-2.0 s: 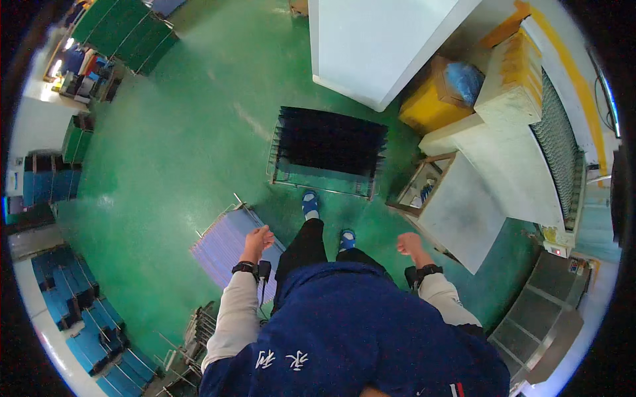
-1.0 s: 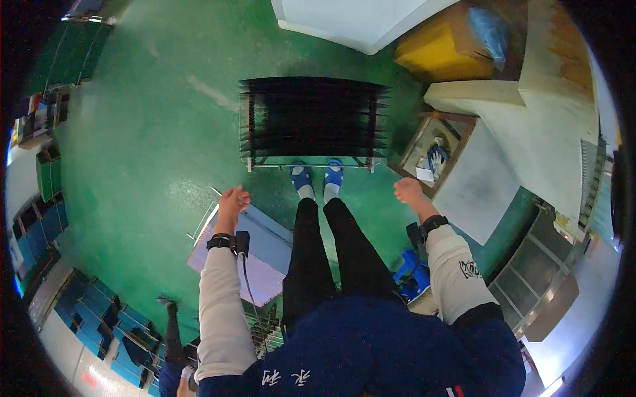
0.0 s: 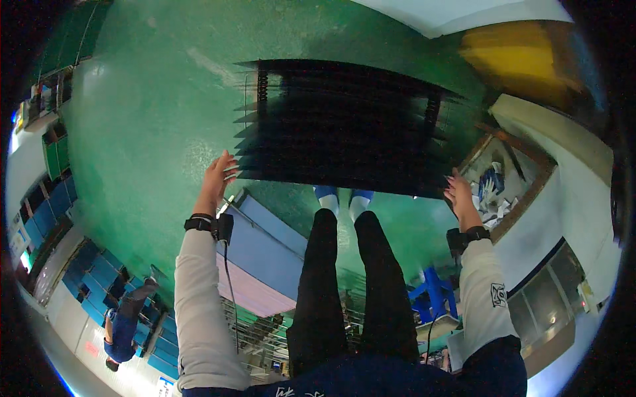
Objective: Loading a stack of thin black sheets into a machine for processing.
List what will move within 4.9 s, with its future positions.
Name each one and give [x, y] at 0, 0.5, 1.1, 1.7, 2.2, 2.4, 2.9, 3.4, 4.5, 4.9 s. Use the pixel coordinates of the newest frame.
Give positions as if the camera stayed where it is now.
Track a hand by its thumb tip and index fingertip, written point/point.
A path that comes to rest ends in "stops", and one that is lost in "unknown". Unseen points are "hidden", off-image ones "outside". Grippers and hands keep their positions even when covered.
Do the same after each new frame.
metal rack of thin black sheets: [343, 130] [343, 130] [346, 132] [343, 141] [351, 165] [354, 171] [358, 196] [405, 280] [535, 288] [544, 267]
left hand: [225, 152]/[233, 157] [230, 120]/[236, 125] [230, 126]/[235, 122] [238, 146]/[239, 135] [230, 156]/[232, 153] [222, 167]/[227, 163] [211, 148]/[223, 141] [238, 78]/[260, 74] [557, 193]/[546, 194] [545, 164]/[528, 169]
right hand: [454, 173]/[451, 173] [455, 149]/[449, 149] [463, 162]/[461, 148] [460, 161]/[456, 145] [473, 193]/[470, 177] [476, 209]/[474, 193] [475, 259]/[477, 243] [461, 340]/[470, 326] [536, 310]/[530, 302] [556, 286]/[546, 278]

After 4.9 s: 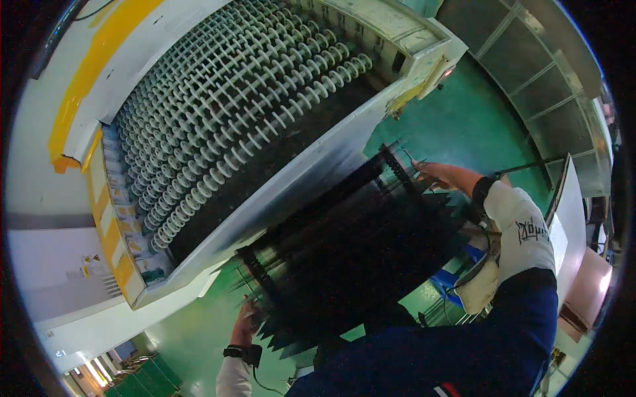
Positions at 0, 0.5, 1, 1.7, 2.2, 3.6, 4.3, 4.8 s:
metal rack of thin black sheets: [348, 253] [339, 240] [331, 240] stops
left hand: [247, 296]/[261, 294] [247, 294]/[258, 290] [271, 319]/[280, 311] [306, 344]/[307, 337] [304, 348]/[307, 344] [352, 284]/[343, 282] [351, 280]/[340, 280] [355, 282]/[347, 279]
right hand: [414, 163]/[414, 172] [456, 142]/[445, 153] [397, 300]/[401, 281] [365, 279]/[366, 269] [361, 267]/[360, 257] [363, 276]/[361, 265] [362, 276]/[360, 265] [363, 270]/[361, 259]

